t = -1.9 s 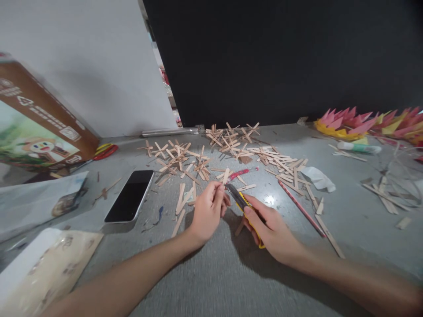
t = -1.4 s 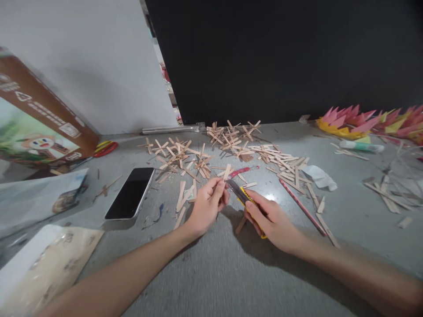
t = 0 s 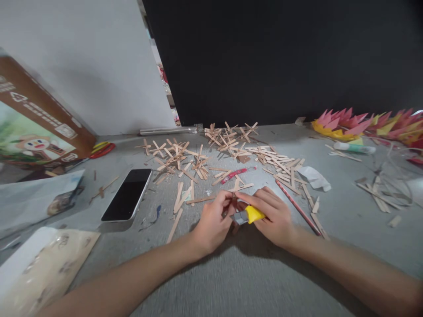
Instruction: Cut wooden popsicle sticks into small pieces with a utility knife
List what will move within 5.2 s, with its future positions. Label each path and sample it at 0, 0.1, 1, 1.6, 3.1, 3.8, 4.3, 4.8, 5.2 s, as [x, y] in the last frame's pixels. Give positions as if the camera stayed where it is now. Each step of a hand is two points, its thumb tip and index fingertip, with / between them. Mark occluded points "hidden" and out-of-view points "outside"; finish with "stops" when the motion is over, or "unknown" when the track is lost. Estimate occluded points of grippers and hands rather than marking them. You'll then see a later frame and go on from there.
yellow and black utility knife: [252, 214] [252, 217] [251, 189] [248, 201] [248, 203] [247, 202] [246, 199] [246, 196] [246, 196]
wooden popsicle stick: [235, 189] [235, 190] [225, 184] [223, 184] [226, 186] [226, 184] [225, 181] [224, 180] [222, 180]
left hand: [239, 210]/[237, 204] [240, 210]/[237, 206] [230, 192]/[225, 191] [229, 192]/[222, 194] [229, 195]/[230, 184] [228, 195]/[230, 184] [231, 189]/[228, 184] [230, 188]/[228, 183] [228, 187]/[221, 187]
right hand: [252, 207]/[235, 195] [254, 209]/[235, 197] [249, 196]/[245, 193] [245, 205]/[239, 204] [246, 207]/[236, 206] [244, 207]/[237, 208] [242, 203]/[239, 210] [242, 198]/[241, 206] [242, 199]/[242, 206]

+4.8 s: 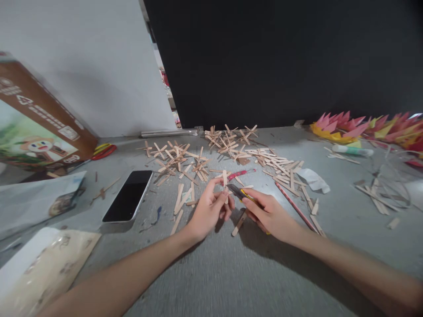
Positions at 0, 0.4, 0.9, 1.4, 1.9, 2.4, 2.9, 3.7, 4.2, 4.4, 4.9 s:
left hand: [231, 189]/[228, 184] [229, 188]/[221, 188] [230, 191]/[226, 190] [229, 190]/[227, 197] [228, 189]/[228, 199] [232, 188]/[230, 199] [232, 188]/[229, 201] stops
right hand: [242, 199]/[242, 207] [242, 200]/[243, 207] [241, 203]/[240, 211] [241, 203]/[241, 209] [242, 203]/[244, 212] [242, 204]/[242, 210] [245, 204]/[241, 206] [245, 205]/[239, 202] [243, 204]/[240, 208] [245, 206]/[238, 204] [248, 208]/[238, 198]

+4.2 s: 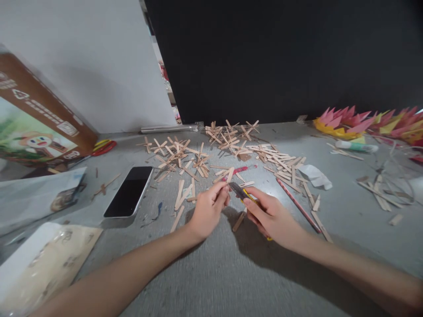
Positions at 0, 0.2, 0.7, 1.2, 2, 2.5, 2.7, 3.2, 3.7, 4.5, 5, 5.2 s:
yellow and black utility knife: [247, 196] [248, 196] [246, 197] [245, 194] [251, 206] [253, 198] [253, 196] [248, 197] [256, 197] [251, 196] [246, 195] [246, 195]
wooden popsicle stick: [229, 179] [229, 178] [229, 178] [227, 178] [237, 183] [238, 185] stops
left hand: [230, 187]/[229, 199] [231, 186]/[229, 201] [232, 187]/[231, 199] [231, 187]/[231, 197] [233, 205]/[239, 203] [240, 201]/[239, 209] [241, 201]/[241, 207] [240, 203]/[239, 211] [240, 199]/[240, 206] [241, 203]/[242, 204] [236, 210]/[238, 211] [237, 209]/[239, 210]
right hand: [243, 200]/[241, 204] [245, 202]/[239, 200] [248, 204]/[239, 194] [248, 203]/[238, 193] [250, 200]/[234, 192] [240, 198]/[237, 194] [239, 195]/[236, 193] [240, 200]/[236, 196] [246, 196]/[238, 186] [238, 196]/[235, 192] stops

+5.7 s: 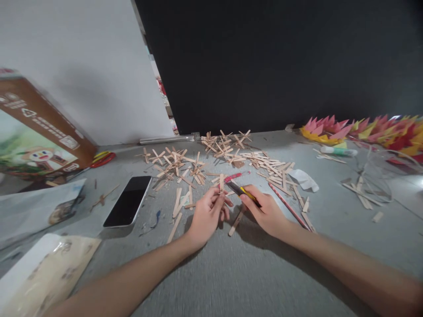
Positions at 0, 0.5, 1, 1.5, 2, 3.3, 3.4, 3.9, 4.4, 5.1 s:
left hand: [227, 193]/[227, 198] [227, 193]/[227, 196] [225, 195]/[223, 184] [225, 198]/[227, 185] [225, 195]/[220, 184] [225, 192]/[225, 206] [226, 192]/[225, 207] [228, 192]/[224, 206] [228, 193]/[226, 205] [229, 202]/[230, 211]
right hand: [243, 196]/[241, 198] [240, 197]/[237, 201] [241, 200]/[235, 199] [247, 206]/[237, 197] [242, 199]/[237, 202] [234, 198]/[238, 209] [235, 198]/[237, 209] [238, 199]/[234, 206] [243, 202]/[234, 197] [232, 197]/[234, 194]

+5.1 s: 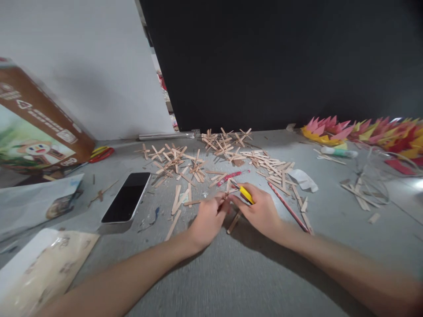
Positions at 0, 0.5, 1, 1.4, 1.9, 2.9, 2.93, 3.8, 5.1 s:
yellow and black utility knife: [245, 193] [246, 197] [244, 203] [242, 202] [241, 199] [242, 198] [241, 198] [242, 200] [240, 196]
wooden popsicle stick: [227, 189] [229, 191] [229, 202] [230, 203] [228, 200] [229, 194] [229, 194] [225, 189] [231, 209]
right hand: [232, 196]/[234, 193] [232, 197]/[234, 203] [233, 200]/[240, 211] [234, 200]/[233, 203] [233, 200]/[233, 199] [231, 198]/[231, 200] [231, 198]/[231, 199] [229, 199]/[225, 197] [233, 201]/[236, 206]

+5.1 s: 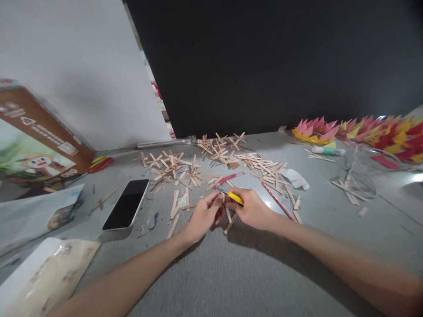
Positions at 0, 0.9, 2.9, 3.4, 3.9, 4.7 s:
yellow and black utility knife: [235, 197] [235, 194] hidden hidden [254, 178] [234, 195]
wooden popsicle stick: [227, 210] [226, 204] [225, 193] [224, 191] [219, 184] [218, 185]
left hand: [225, 197]/[224, 208] [223, 206]/[225, 206] [224, 198]/[220, 201] [224, 197]/[220, 200] [221, 193]/[221, 190] [223, 195]/[220, 190]
right hand: [228, 202]/[231, 206] [234, 198]/[232, 198] unknown

